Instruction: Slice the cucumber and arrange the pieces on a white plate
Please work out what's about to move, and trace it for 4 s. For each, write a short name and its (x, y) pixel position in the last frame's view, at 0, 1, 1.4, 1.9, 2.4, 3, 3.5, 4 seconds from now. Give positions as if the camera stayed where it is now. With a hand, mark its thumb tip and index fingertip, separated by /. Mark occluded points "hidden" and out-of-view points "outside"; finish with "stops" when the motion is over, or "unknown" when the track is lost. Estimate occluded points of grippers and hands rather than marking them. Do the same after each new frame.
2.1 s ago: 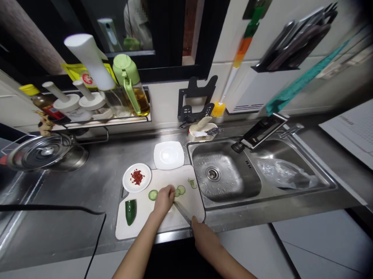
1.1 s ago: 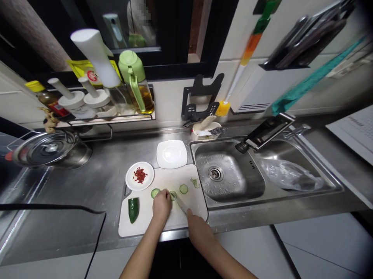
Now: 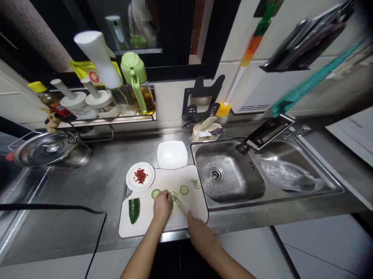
kitchen knife with black handle: (185, 210) (189, 215) (188, 215) (190, 216) (190, 216) (189, 213) (185, 207) (183, 207)
thin cucumber slice: (173, 197) (157, 194) stops
thin cucumber slice: (184, 190) (184, 190) (184, 190) (185, 190) (183, 191) (175, 195) stops
left hand: (168, 194)/(170, 197) (152, 195)/(153, 195) (159, 192)/(160, 189) (182, 188)/(182, 187) (180, 189)/(181, 189) (170, 195)/(171, 196) stops
right hand: (198, 226)/(190, 214) (207, 234)/(196, 217) (206, 235)/(196, 217) (207, 233)/(196, 218) (206, 233)/(196, 218) (207, 232)/(196, 215) (197, 222)/(189, 210) (196, 222)/(188, 212)

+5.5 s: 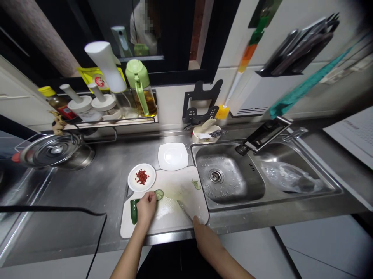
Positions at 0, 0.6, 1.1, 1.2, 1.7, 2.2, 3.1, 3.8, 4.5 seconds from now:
kitchen knife with black handle: (188, 214) (190, 216) (201, 193) (201, 193) (199, 191) (201, 207) stops
white square plate: (173, 157) (173, 157) (173, 157) (173, 157) (173, 157) (173, 157) (174, 156) (180, 186) (180, 189)
left hand: (154, 194)/(156, 196) (152, 197)/(154, 194) (152, 197)/(154, 194) (152, 197)/(154, 194) (153, 196)/(155, 194) (159, 168)/(158, 165) (160, 159)/(160, 157) (159, 186)/(162, 185) (159, 189)/(162, 189)
right hand: (205, 232)/(195, 217) (202, 234)/(194, 216) (205, 215)/(201, 199) (205, 214)/(200, 199) (204, 212)/(198, 198) (194, 171)/(193, 166) (191, 158)/(188, 157) (201, 189)/(195, 182) (200, 192)/(196, 186)

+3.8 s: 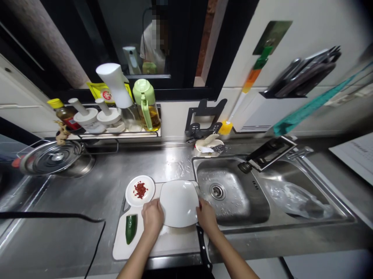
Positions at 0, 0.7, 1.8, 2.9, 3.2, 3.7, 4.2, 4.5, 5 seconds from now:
thin cucumber slice: hidden hidden (155, 211) (168, 210) (173, 209) (178, 209) (178, 195) (179, 193) (178, 192)
left hand: (157, 203)/(160, 201) (157, 205)/(159, 205) (151, 214)/(151, 211) (167, 206)/(167, 206) (169, 198)/(169, 205) (175, 203)/(174, 201) (173, 190)/(175, 190) (173, 187)/(175, 188) (173, 187)/(175, 185)
right hand: (201, 209)/(195, 200) (200, 211)/(195, 204) (197, 211)/(196, 202) (174, 208)/(171, 210) (179, 209)/(176, 211) (183, 211)/(181, 213) (184, 199)/(183, 196) (185, 195)/(183, 194) (185, 194)/(182, 194)

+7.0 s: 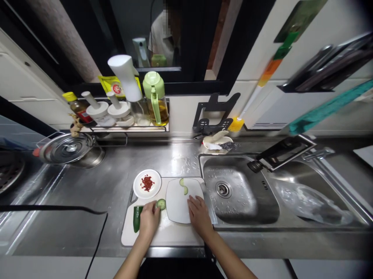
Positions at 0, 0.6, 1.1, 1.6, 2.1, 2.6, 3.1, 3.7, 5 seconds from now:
thin cucumber slice: (161, 204) (161, 204) (161, 205) (169, 205) (175, 205) (183, 206) (184, 196) (183, 185) (182, 185)
left hand: (157, 206)/(157, 202) (157, 208)/(160, 202) (156, 206)/(158, 205) (167, 206)/(167, 206) (173, 202)/(172, 203) (181, 202)/(182, 201) (181, 196)/(179, 196) (178, 189)/(177, 187) (177, 188)/(177, 185)
right hand: (191, 207)/(186, 200) (191, 212)/(185, 205) (186, 211)/(181, 207) (176, 204)/(172, 203) (179, 203)/(177, 204) (186, 205)/(184, 206) (190, 194)/(188, 195) (188, 181)/(187, 183) (187, 180)/(187, 182)

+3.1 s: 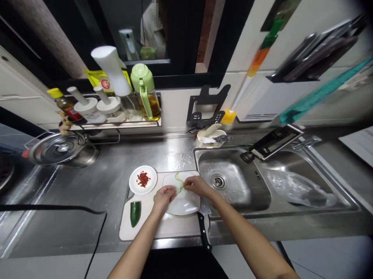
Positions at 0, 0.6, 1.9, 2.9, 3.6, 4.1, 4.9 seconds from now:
thin cucumber slice: (180, 188) (178, 179) stops
thin cucumber slice: (158, 198) (158, 198) (158, 198) (158, 198) (158, 198) (165, 201) (178, 204)
left hand: (176, 189)/(175, 189) (174, 182)/(174, 181) (173, 182)/(173, 179) (154, 201)/(155, 196) (155, 201)/(155, 202) (163, 201)/(161, 203) (176, 198)/(177, 201)
right hand: (186, 187)/(184, 188) (184, 174)/(182, 177) (183, 174)/(183, 176) (187, 204)/(186, 207) (184, 209)/(183, 213) (176, 205)/(171, 197) (181, 203)/(180, 204)

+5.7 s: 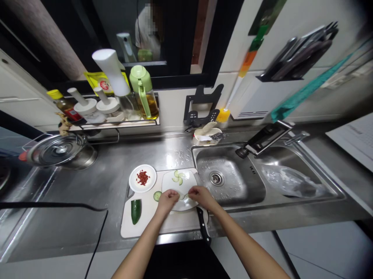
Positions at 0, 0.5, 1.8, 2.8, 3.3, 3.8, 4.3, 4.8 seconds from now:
thin cucumber slice: (184, 197) (188, 189) (191, 187) stops
left hand: (180, 194)/(177, 195) (183, 192)/(184, 195) (185, 193)/(187, 189) (185, 196)/(188, 190) (154, 197)/(155, 191) (155, 198)/(155, 193) (155, 199)/(156, 196) (154, 197)/(155, 196)
right hand: (189, 194)/(189, 195) (194, 183)/(193, 185) (197, 192)/(194, 187) (194, 198)/(193, 189) (192, 205)/(190, 200) (188, 207)/(186, 203) stops

